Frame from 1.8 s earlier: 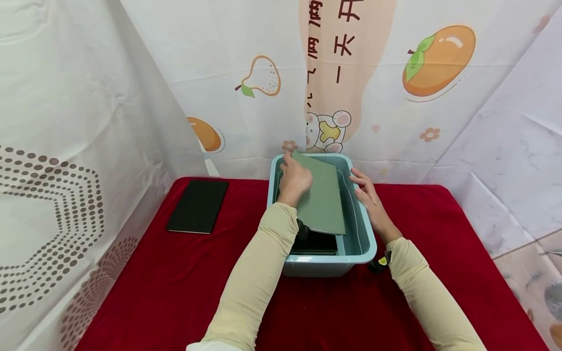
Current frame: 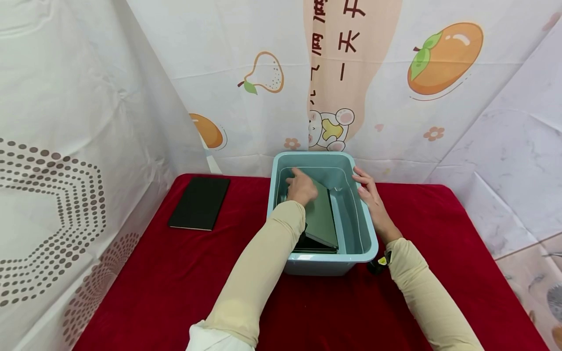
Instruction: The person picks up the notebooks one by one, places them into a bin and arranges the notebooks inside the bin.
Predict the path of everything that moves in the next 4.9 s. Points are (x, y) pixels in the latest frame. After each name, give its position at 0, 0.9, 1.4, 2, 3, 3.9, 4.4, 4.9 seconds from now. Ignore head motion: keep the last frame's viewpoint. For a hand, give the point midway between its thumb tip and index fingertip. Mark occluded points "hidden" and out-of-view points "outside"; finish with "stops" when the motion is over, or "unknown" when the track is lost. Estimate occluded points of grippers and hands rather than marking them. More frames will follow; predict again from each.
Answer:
left hand: (302, 179) (298, 183) (299, 184) (309, 182) (331, 160) (334, 142) (318, 135) (299, 138)

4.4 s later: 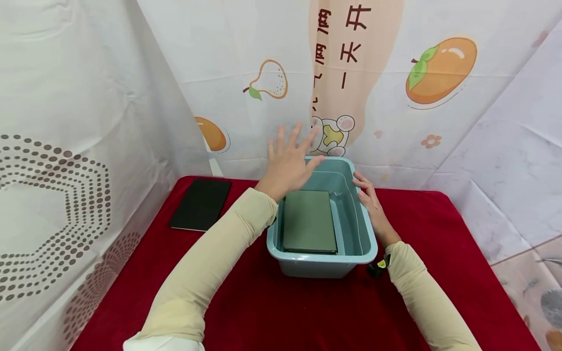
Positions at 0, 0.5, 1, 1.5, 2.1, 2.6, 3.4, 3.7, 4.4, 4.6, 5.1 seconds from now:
left hand: (320, 139) (302, 142) (283, 146) (256, 148) (230, 158) (215, 163) (194, 183) (189, 190) (184, 201) (183, 203) (184, 212)

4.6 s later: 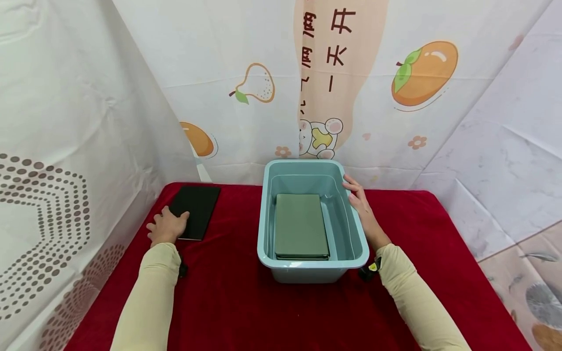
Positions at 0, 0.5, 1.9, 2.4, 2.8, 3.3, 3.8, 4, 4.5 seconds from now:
black notebook: (191, 212) (191, 212) (189, 214) (195, 209) (196, 209) (196, 208) (191, 201) (189, 199) (185, 187)
left hand: (169, 211) (171, 220) (169, 214) (172, 205) (175, 199) (175, 197) (169, 192) (168, 189) (165, 178)

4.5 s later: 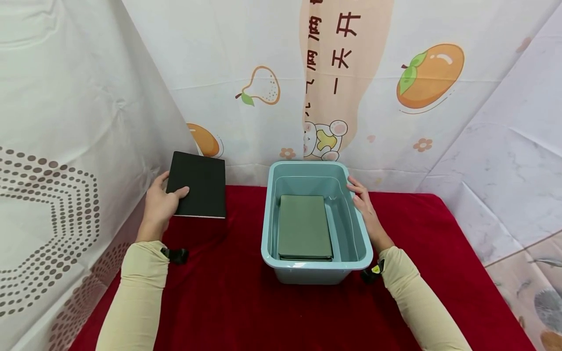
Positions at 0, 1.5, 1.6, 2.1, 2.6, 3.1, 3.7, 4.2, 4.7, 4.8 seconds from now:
black notebook: (197, 185) (224, 162) (226, 160) (240, 156) (254, 153) (272, 159) (290, 159) (308, 168) (313, 181) (313, 182)
left hand: (172, 178) (198, 153) (200, 151) (214, 146) (227, 141) (244, 141) (264, 136) (283, 148) (291, 159) (292, 160)

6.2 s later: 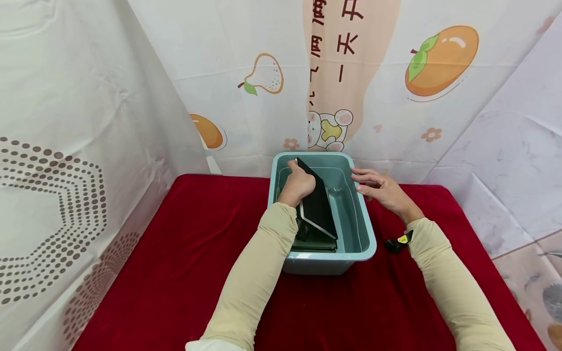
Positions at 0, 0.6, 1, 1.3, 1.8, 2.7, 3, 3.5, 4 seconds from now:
black notebook: (316, 199) (316, 204) (313, 206) (315, 208) (315, 210) (313, 216) stops
left hand: (299, 168) (300, 172) (297, 175) (298, 181) (297, 185) (303, 190) (305, 189) (313, 174) (308, 142)

